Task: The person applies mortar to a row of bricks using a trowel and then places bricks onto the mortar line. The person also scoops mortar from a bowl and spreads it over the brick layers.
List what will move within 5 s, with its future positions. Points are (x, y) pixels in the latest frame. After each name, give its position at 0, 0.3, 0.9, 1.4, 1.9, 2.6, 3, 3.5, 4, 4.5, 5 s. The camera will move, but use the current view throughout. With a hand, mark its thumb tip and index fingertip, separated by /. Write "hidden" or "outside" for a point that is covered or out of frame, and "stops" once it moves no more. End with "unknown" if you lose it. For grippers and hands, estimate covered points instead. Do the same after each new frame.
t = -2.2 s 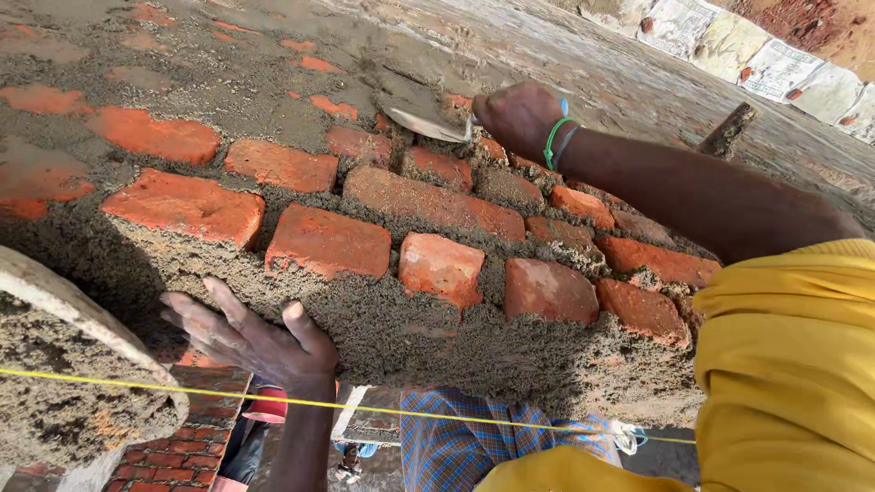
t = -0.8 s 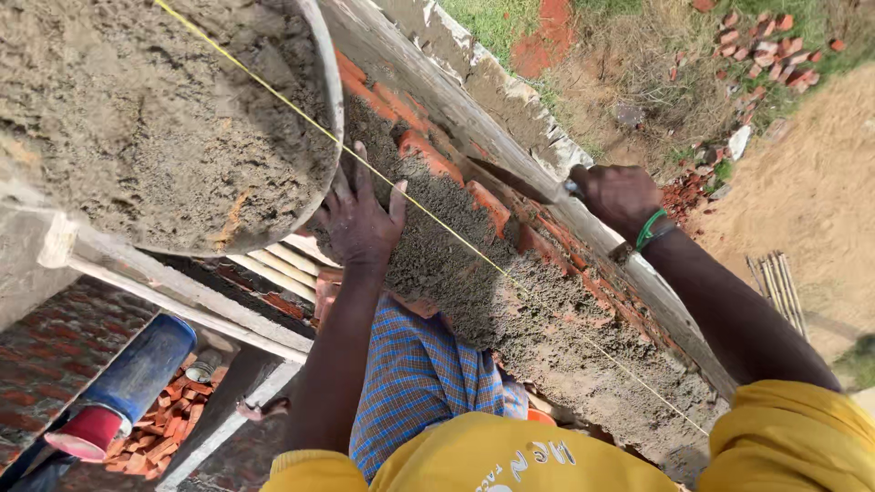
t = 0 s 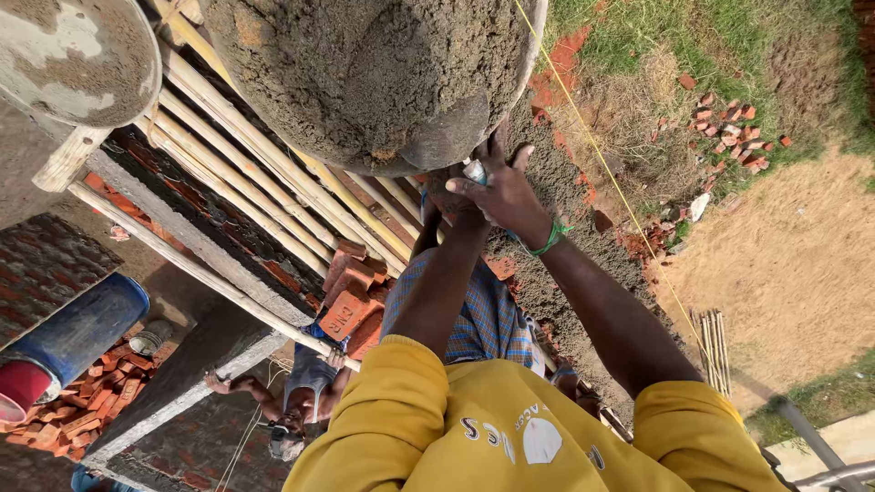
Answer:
steel trowel with blue handle: (451, 139) (460, 143) (643, 116) (521, 113) (555, 181) (533, 115) (630, 157) (507, 146) (497, 157) (671, 149) (535, 130)
left hand: (514, 173)/(490, 135) (514, 172)/(489, 135) (511, 157)/(486, 118) (518, 152)/(493, 111) (519, 151)/(493, 111) (516, 154)/(489, 113) (529, 148)/(500, 105) (518, 160)/(502, 138) (512, 162)/(495, 136) (519, 148)/(495, 109) (525, 144)/(502, 105)
right hand: (455, 191)/(485, 139) (467, 203)/(478, 192) (653, 152)/(665, 151) (554, 130)/(563, 134) (605, 189)/(607, 195) (579, 132)/(584, 129) (665, 181)/(678, 183) (501, 198)/(522, 189) (495, 212)/(502, 200) (680, 187)/(695, 190) (571, 151)/(575, 149)

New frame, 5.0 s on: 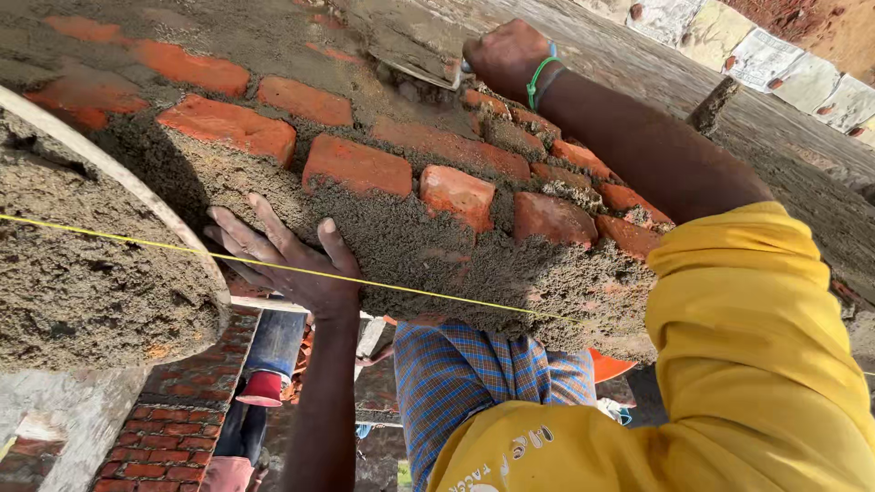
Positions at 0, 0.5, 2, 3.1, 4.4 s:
steel trowel with blue handle: (421, 71) (445, 180) (297, 292) (483, 207) (204, 236)
left hand: (319, 223)/(251, 199) (322, 220)/(251, 199) (344, 211)/(272, 190) (318, 209)/(249, 190) (361, 204)/(342, 194)
right hand: (487, 65)/(492, 57) (560, 181)/(539, 161) (356, 358)/(336, 308) (572, 184)/(572, 165) (267, 318)/(255, 266)

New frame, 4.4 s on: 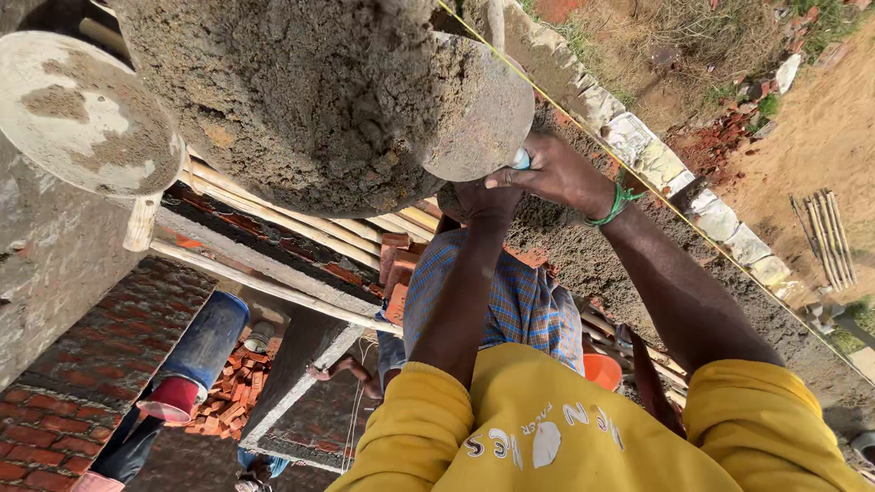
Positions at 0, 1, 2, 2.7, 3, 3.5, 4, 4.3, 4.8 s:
steel trowel with blue handle: (473, 116) (527, 72) (457, 232) (393, 187) (562, 201) (629, 47) (504, 41) (472, 25) (517, 59)
left hand: (522, 152)/(501, 145) (511, 136)/(476, 104) (524, 208)/(502, 168) (459, 228)/(443, 203) (470, 158)/(441, 130) (440, 140)/(400, 104) (450, 142)/(403, 103) (447, 142)/(406, 109) (442, 144)/(402, 109)
right hand: (494, 190)/(488, 153) (607, 99)/(594, 63) (485, 299)/(501, 274) (415, 248)/(429, 222) (573, 255)/(578, 222) (645, 84)/(661, 78) (573, 53)/(565, 37) (545, 50)/(543, 31) (586, 75)/(583, 48)

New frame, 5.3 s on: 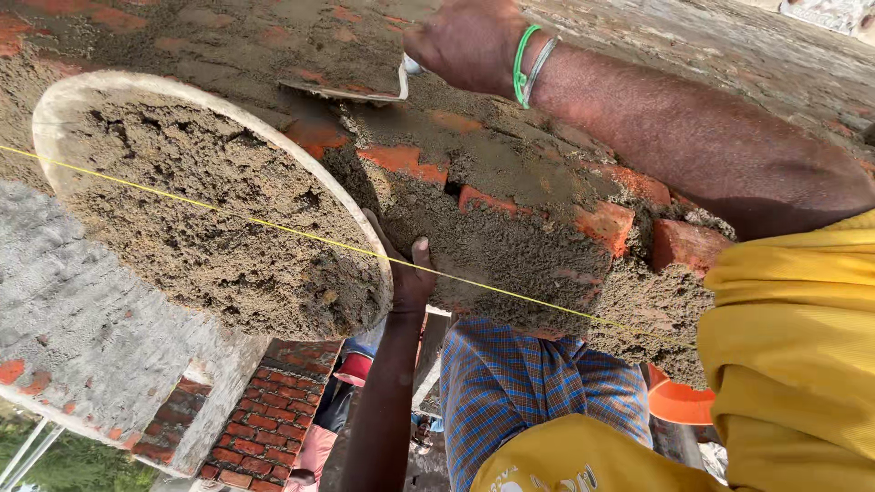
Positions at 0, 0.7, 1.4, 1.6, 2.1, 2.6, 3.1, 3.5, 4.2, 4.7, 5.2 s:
steel trowel with blue handle: (355, 92) (470, 187) (460, 127) (550, 238) (484, 186) (498, 316) (350, 310) (366, 311) outside (732, 59) (597, 69)
left hand: (423, 236)/(365, 215) (423, 227)/(374, 214) (437, 220)/(397, 199) (438, 211)/(404, 195) (446, 233)/(425, 211) (416, 315)/(399, 290) (396, 330)/(388, 309) (433, 319)/(425, 298) (461, 232)/(399, 215) (455, 242)/(397, 223) (461, 240)/(401, 217)
right hand: (450, 52)/(439, 41) (586, 162)/(580, 151) (546, 152)/(564, 122) (625, 346)/(661, 327) (546, 279)/(571, 243) (553, 410)/(555, 370) (386, 354)/(416, 358) (403, 364)/(421, 338) outside (795, 100)/(818, 80) (649, 63)/(667, 54)

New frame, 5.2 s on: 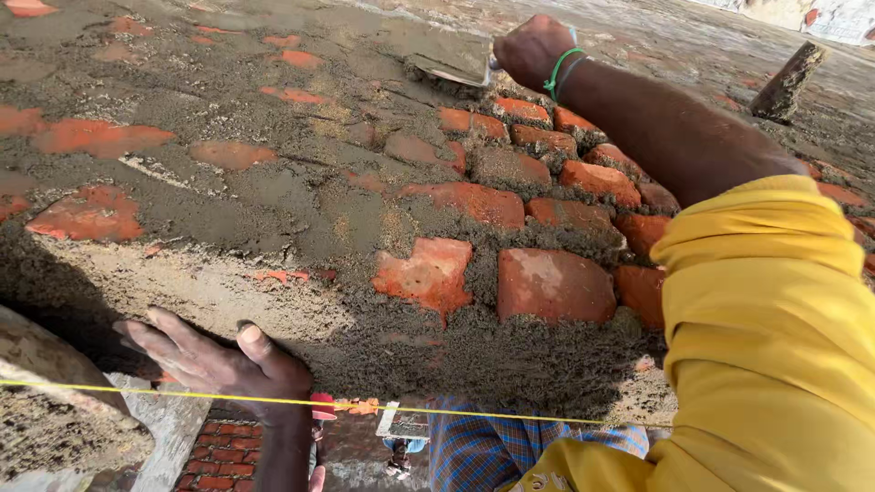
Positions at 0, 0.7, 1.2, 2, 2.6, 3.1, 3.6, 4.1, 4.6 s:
steel trowel with blue handle: (451, 74) (455, 45) (437, 86) (252, 99) (447, 190) (369, 400) (202, 349) (148, 401) (452, 330)
left hand: (240, 331)/(151, 313) (241, 331)/(153, 316) (248, 331)/(159, 317) (239, 322)/(158, 302) (250, 306)/(163, 294) (298, 281)/(239, 260) (342, 292)/(304, 254) (321, 293)/(273, 260) (250, 302)/(170, 292)
right hand: (504, 62)/(522, 49) (510, 55)/(520, 34) (505, 76)/(514, 45) (359, 88)/(358, 81) (560, 167)/(574, 144) outside/(459, 489) (252, 408)/(252, 326) (224, 456)/(220, 419) (566, 431)/(571, 413)

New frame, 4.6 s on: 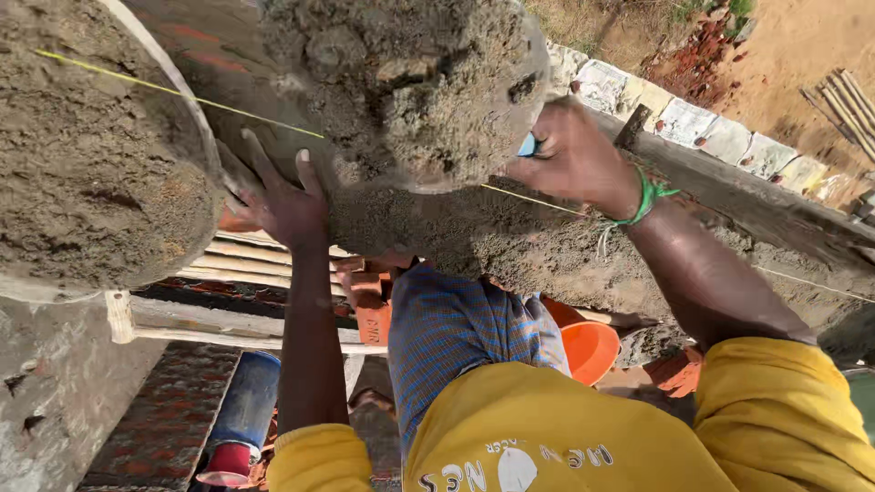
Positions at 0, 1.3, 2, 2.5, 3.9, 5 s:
steel trowel with blue handle: (458, 102) (468, 114) (440, 87) (353, 60) (141, 87) (591, 36)
left hand: (299, 155)/(245, 137) (294, 157)/(239, 136) (304, 153)/(247, 132) (309, 153)/(251, 135) (333, 141)/(306, 114) (296, 153)/(243, 135)
right hand: (511, 165)/(513, 153) (523, 109)/(528, 107) (487, 86)/(495, 73) (400, 49)/(414, 37) (207, 120)/(205, 85) (618, 73)/(639, 58)

